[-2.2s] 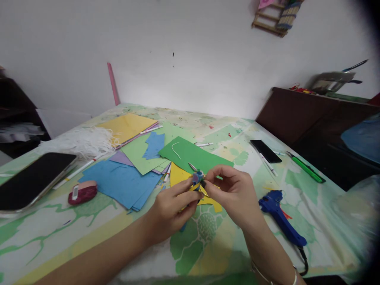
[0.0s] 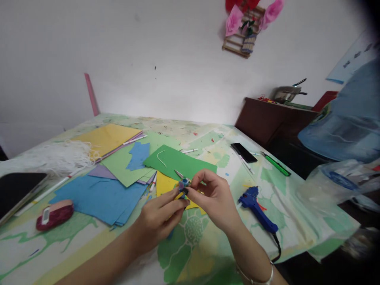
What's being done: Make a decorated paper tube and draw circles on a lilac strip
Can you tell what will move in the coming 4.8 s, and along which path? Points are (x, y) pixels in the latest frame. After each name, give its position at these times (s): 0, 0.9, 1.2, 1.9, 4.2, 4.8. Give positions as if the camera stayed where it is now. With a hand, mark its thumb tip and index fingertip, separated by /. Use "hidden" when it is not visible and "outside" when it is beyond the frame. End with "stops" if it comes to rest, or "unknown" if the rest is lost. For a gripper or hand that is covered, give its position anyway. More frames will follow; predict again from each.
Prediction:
decorated blue paper tube: (179, 201) (180, 199) (169, 199) (175, 189) (183, 182) (184, 182)
left hand: (180, 206)/(190, 204) (183, 207)/(186, 203) (176, 189)/(161, 181) (165, 172)/(160, 157) unknown
right hand: (186, 191)/(196, 189) (199, 185)/(202, 187) (184, 197)/(184, 190) (173, 209)/(168, 200) (176, 193)/(173, 192) (178, 193)/(178, 191)

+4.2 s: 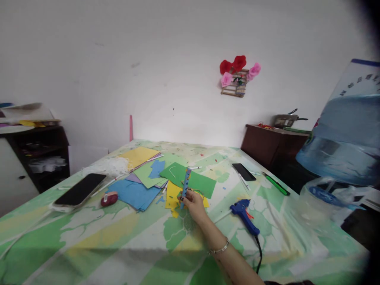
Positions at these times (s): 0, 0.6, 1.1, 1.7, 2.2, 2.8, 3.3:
decorated blue paper tube: (185, 186) (186, 186) (193, 184) (187, 186) (184, 189) stops
right hand: (179, 193)/(178, 193) (181, 193)/(182, 193) (188, 190)/(190, 189) (181, 196)/(183, 192) (178, 200)/(178, 196) (178, 197)/(179, 193) (177, 197)/(179, 193)

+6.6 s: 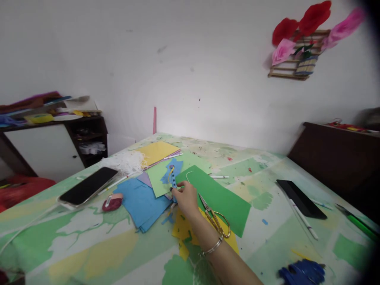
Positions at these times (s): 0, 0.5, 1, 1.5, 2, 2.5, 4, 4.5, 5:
decorated blue paper tube: (173, 183) (176, 177) (167, 176) (168, 174) (165, 178) stops
small green paper scrap: (195, 216) (195, 216) (195, 216) (195, 216) (195, 216) (195, 216) (200, 219) (200, 222) (200, 222)
right hand: (173, 188)/(175, 186) (172, 186)/(175, 185) (177, 198)/(177, 190) (220, 222)/(213, 217) (214, 224)/(215, 220) (218, 213)/(224, 213) (200, 221)/(211, 218) (200, 221)/(209, 215) (201, 223)/(207, 215)

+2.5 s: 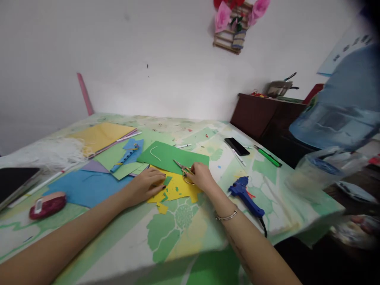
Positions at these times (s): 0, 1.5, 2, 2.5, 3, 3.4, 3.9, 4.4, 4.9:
gold-handled scissors: (186, 172) (183, 170) (182, 170) (181, 171) (179, 173) (178, 173) (178, 175) (181, 169) (186, 169)
small green paper scrap: (167, 180) (172, 179) (172, 181) (172, 182) (171, 183) (171, 184) (172, 184) (173, 179) (173, 176)
left hand: (165, 185)/(167, 183) (169, 185)/(173, 177) (169, 187)/(176, 182) (168, 188)/(176, 183) (167, 188)/(175, 184) (167, 189)/(174, 186) (167, 189)/(172, 189) (169, 184)/(172, 173) (174, 183)/(174, 179)
right hand: (187, 172)/(191, 171) (172, 180)/(181, 175) (172, 181)/(179, 174) (174, 181)/(177, 175) (171, 183)/(176, 177) (170, 186)/(176, 179) (170, 188)/(175, 180) (174, 180)/(178, 173) (175, 174)/(181, 169)

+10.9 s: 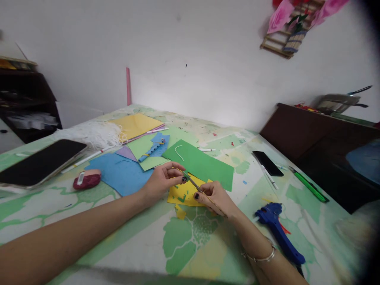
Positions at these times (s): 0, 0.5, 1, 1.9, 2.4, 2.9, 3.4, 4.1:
right hand: (192, 196)/(204, 203) (191, 198)/(204, 202) (192, 200)/(206, 201) (192, 205)/(206, 205) (189, 203)/(200, 205) (188, 201)/(200, 205) stops

